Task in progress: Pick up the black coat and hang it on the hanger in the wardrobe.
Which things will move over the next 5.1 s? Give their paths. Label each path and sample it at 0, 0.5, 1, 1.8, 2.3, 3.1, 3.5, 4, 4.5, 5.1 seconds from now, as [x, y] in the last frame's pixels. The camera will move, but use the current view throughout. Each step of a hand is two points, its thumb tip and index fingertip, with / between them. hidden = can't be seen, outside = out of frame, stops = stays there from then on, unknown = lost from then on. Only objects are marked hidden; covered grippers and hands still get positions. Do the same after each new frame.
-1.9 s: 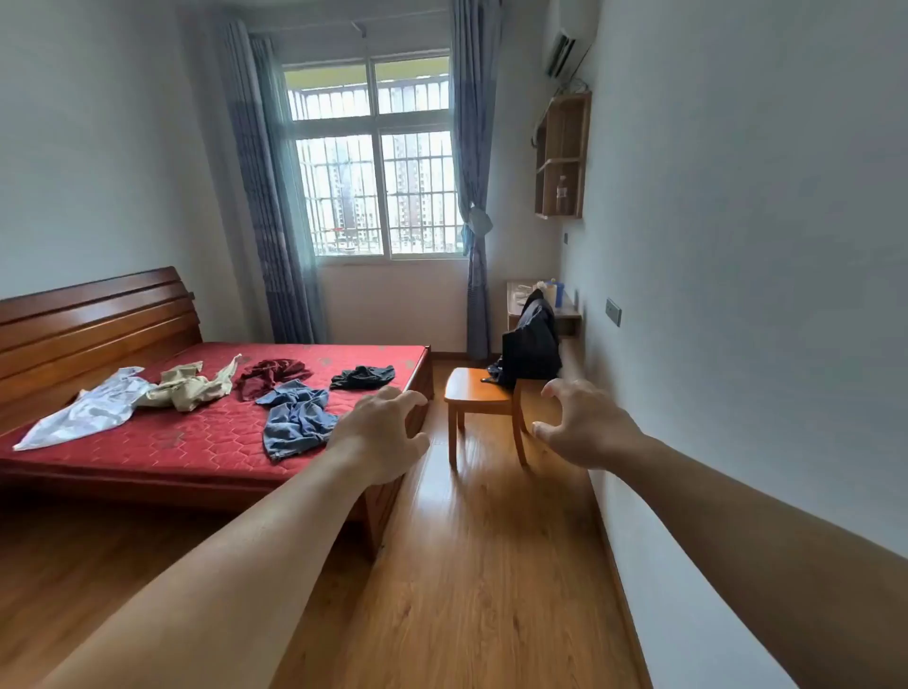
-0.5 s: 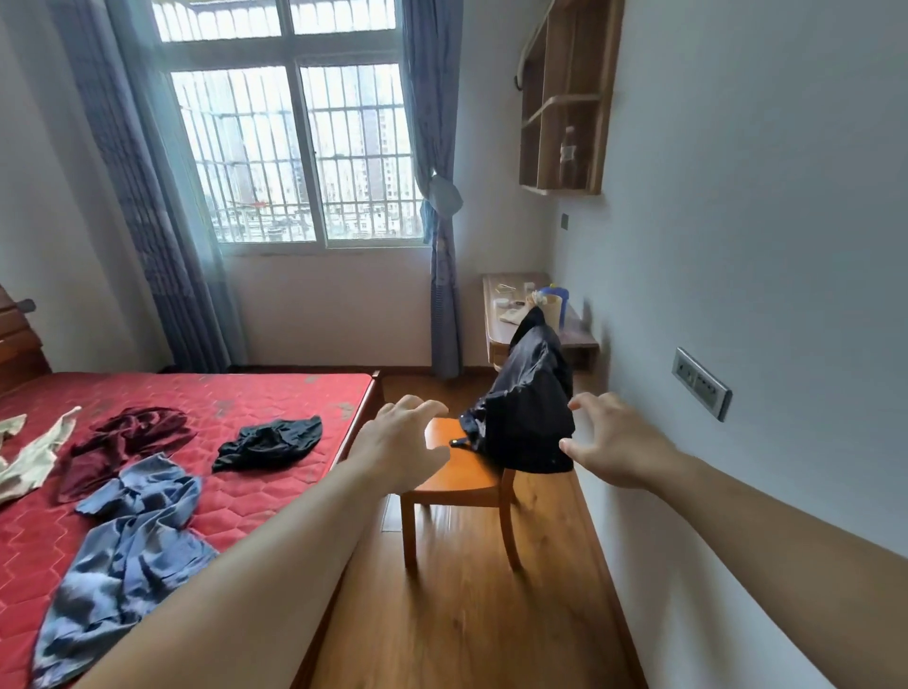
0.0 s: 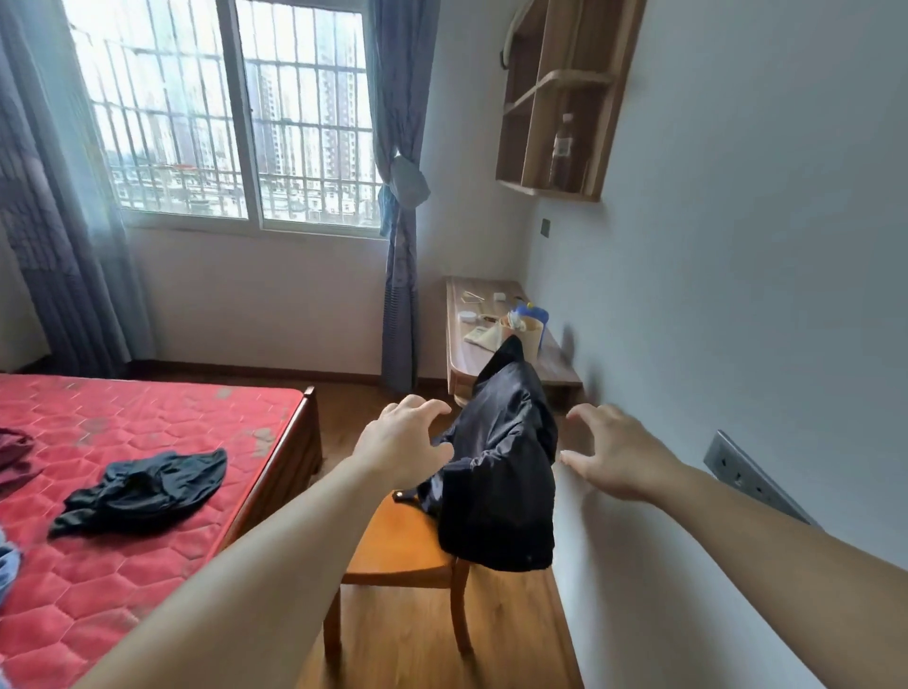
black coat: [497, 462] [497, 462] [497, 462] [511, 454] [508, 364] [490, 308] [443, 303] [358, 300] [306, 306] [181, 377]
left hand: [450, 437]/[450, 398] [471, 346]/[472, 328] [480, 333]/[480, 320] [504, 367]/[500, 372] [511, 292]/[507, 295] [429, 233]/[421, 235] [414, 235]/[414, 205] [331, 179]/[338, 191] [242, 162]/[240, 163] [86, 130]/[94, 192]
right hand: [558, 450]/[565, 412] [542, 341]/[548, 323] [515, 324]/[520, 314] [509, 355]/[516, 370] [510, 274]/[510, 286] [493, 223]/[492, 235] [408, 198]/[415, 218] [345, 189]/[349, 194] [313, 191]/[305, 219] [167, 134]/[148, 159]

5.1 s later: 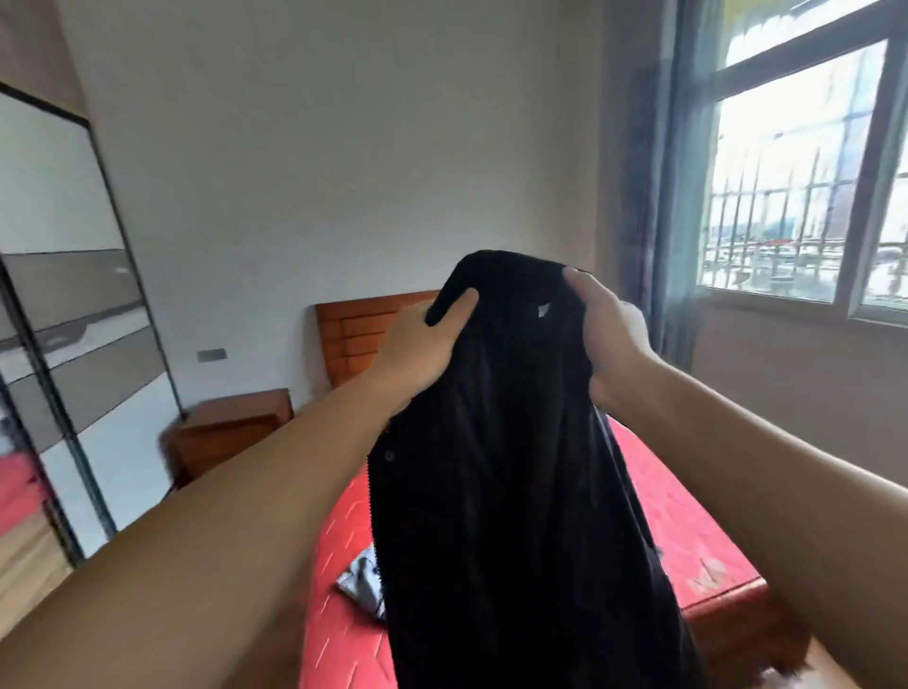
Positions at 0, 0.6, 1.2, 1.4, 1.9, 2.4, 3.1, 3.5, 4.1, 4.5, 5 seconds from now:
black coat: [511, 490] [38, 555] outside outside outside outside outside outside outside outside outside
left hand: [475, 283]/[481, 326] outside/[25, 417] outside outside outside outside outside outside outside outside outside
right hand: [554, 273]/[541, 295] [115, 331]/[96, 382] outside outside outside outside outside outside outside outside outside

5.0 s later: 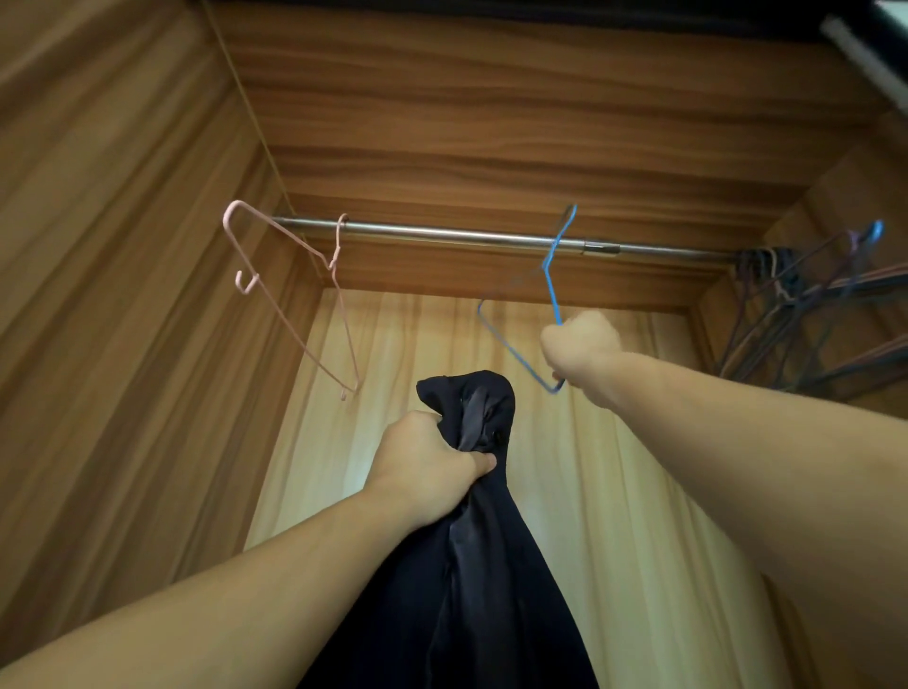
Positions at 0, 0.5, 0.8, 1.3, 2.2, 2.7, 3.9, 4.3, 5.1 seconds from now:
black coat: [461, 568] outside outside hidden hidden hidden hidden hidden hidden
blue wire hanger: [536, 313] [581, 487] [632, 632] hidden hidden hidden hidden hidden hidden
left hand: [488, 456]/[466, 459] [457, 520]/[435, 525] [448, 627]/[419, 624] unknown
right hand: [556, 334]/[549, 342] [514, 425]/[519, 435] [459, 445]/[504, 498] unknown

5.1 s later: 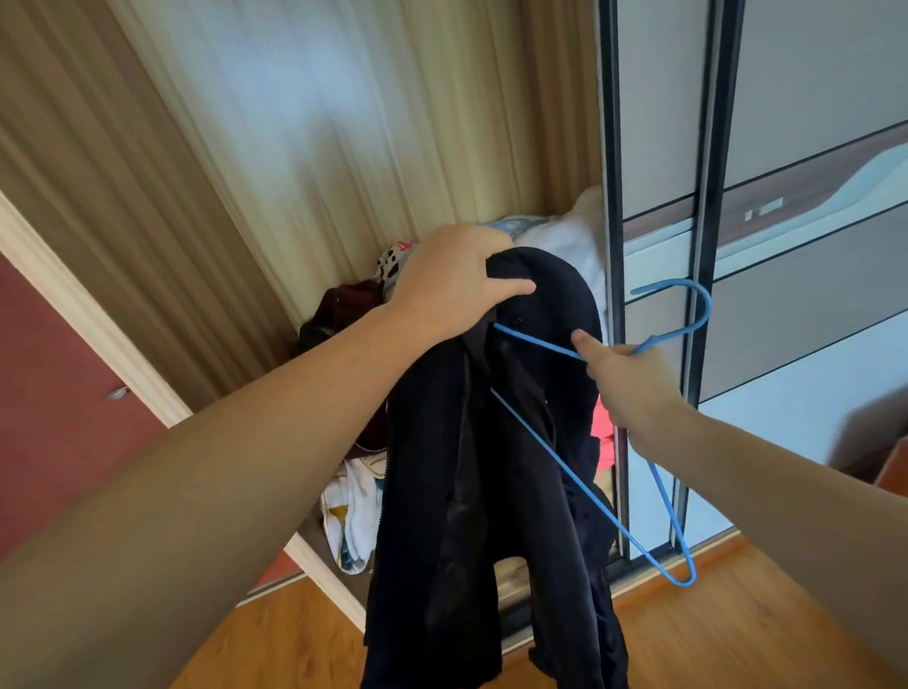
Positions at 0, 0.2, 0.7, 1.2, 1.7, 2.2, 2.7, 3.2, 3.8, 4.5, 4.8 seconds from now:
black coat: [490, 469] [504, 481] [519, 462] [518, 460] [502, 505] [498, 491] [519, 501] [531, 510] [498, 526] [482, 518] [472, 514]
blue wire hanger: [596, 405] [604, 389] [651, 333] [678, 264] [541, 311] [485, 354] [524, 354] [537, 344] [483, 396] [461, 387] [462, 394]
left hand: [535, 280]/[494, 284] [544, 283]/[498, 287] [574, 270]/[561, 255] [565, 211]/[558, 216] [442, 277]/[441, 274] [407, 330]/[399, 320] [463, 331]/[453, 315] [457, 325]/[448, 304] [372, 386]/[391, 347] [328, 343]/[347, 329] [354, 314]/[371, 299]
right hand: [574, 327]/[589, 361] [587, 306]/[607, 337] [637, 261]/[658, 259] [570, 421]/[595, 391] [652, 394]/[650, 400] [640, 334]/[639, 338] [574, 302]/[578, 306] [615, 352]/[654, 351] [441, 352]/[461, 380] [428, 334]/[427, 367] [431, 337]/[408, 356]

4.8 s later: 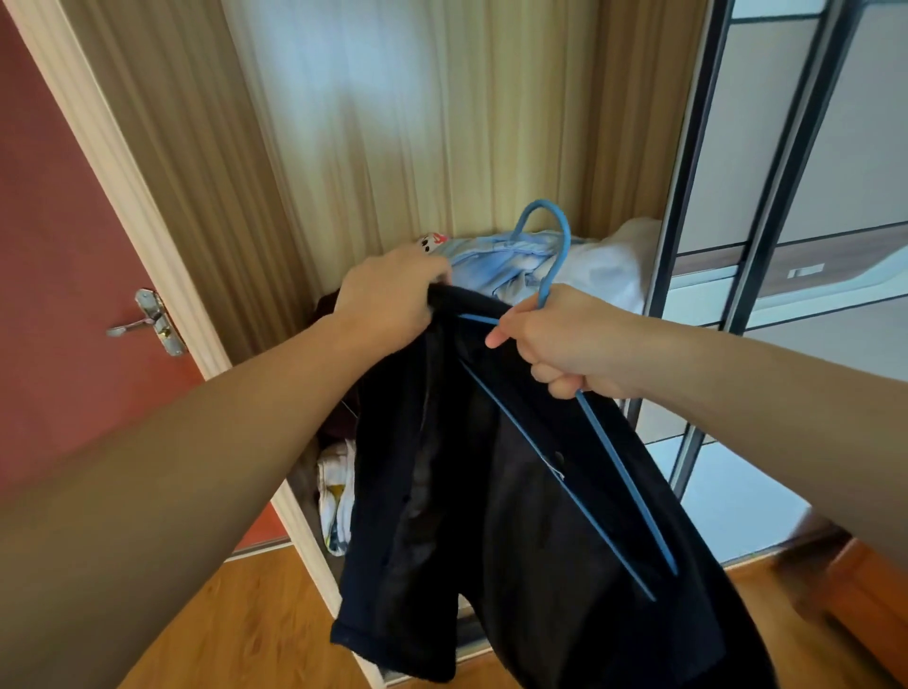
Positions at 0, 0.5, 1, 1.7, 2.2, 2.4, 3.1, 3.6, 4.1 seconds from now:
black coat: [525, 511] [542, 513] [586, 520] [555, 467] [532, 460] [533, 460] [513, 471] [483, 436] [569, 178]
blue wire hanger: [539, 391] [524, 391] [549, 357] [525, 297] [498, 313] [479, 289] [472, 284] [423, 223] outside
left hand: [428, 293]/[447, 282] [403, 293]/[425, 284] [520, 303]/[506, 304] [485, 239]/[470, 237] [459, 265]/[443, 266] [443, 240]/[439, 241] [427, 223]/[414, 234] [382, 180]/[373, 208] outside
right hand: [519, 329]/[489, 344] [504, 339]/[477, 355] [520, 294]/[526, 293] [677, 442]/[753, 439] [633, 357]/[703, 381] [667, 383]/[673, 388] [597, 374]/[650, 412] [522, 228]/[536, 264] outside

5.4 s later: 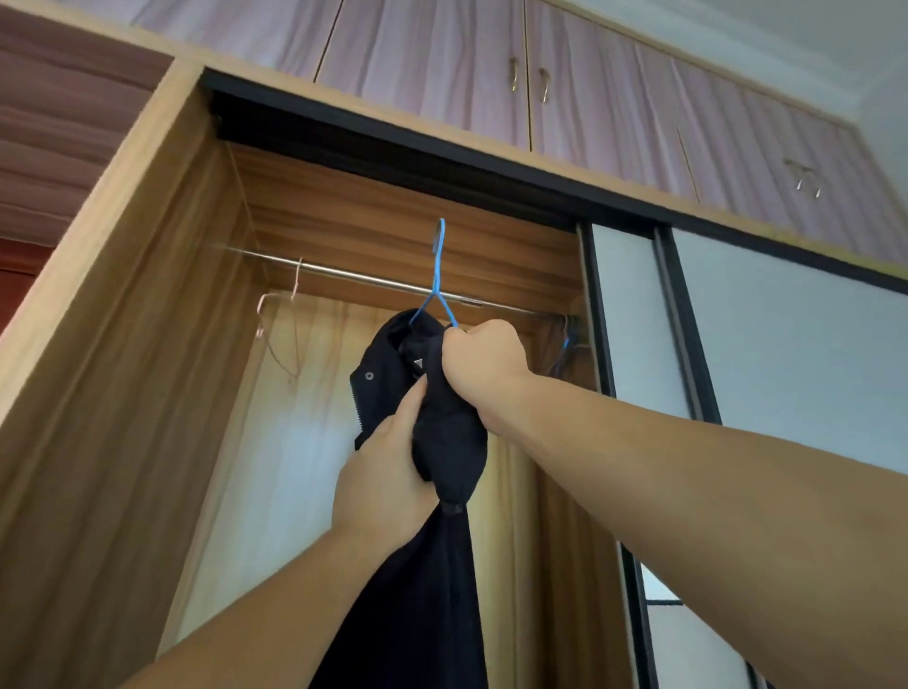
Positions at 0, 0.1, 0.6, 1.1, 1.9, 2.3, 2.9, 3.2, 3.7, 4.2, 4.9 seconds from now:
black coat: [426, 526] [407, 512] [415, 471] [432, 441] [412, 438] [420, 447] [437, 483] [458, 480] [458, 468] [470, 458] [481, 498]
blue wire hanger: [434, 315] [426, 318] [456, 354] [472, 336] [436, 346] [439, 358] [448, 368] [450, 366] [428, 355] [444, 354] [458, 363]
left hand: [430, 462]/[423, 371] [425, 450]/[425, 367] [443, 425]/[458, 378] [442, 397]/[461, 356] [425, 402]/[434, 368] [445, 420]/[448, 387] [486, 439]/[458, 396] [492, 414]/[471, 386] [468, 397]/[461, 384] [476, 384]/[470, 380] [472, 438]/[460, 422]
right hand: [455, 336]/[448, 348] [444, 339]/[439, 347] [477, 365]/[475, 367] [486, 344]/[485, 345] [452, 348]/[453, 352] [462, 362]/[463, 366] [462, 384]/[474, 387] [474, 365]/[487, 366] [463, 347]/[477, 344] [483, 342]/[491, 342] [480, 360]/[494, 353]

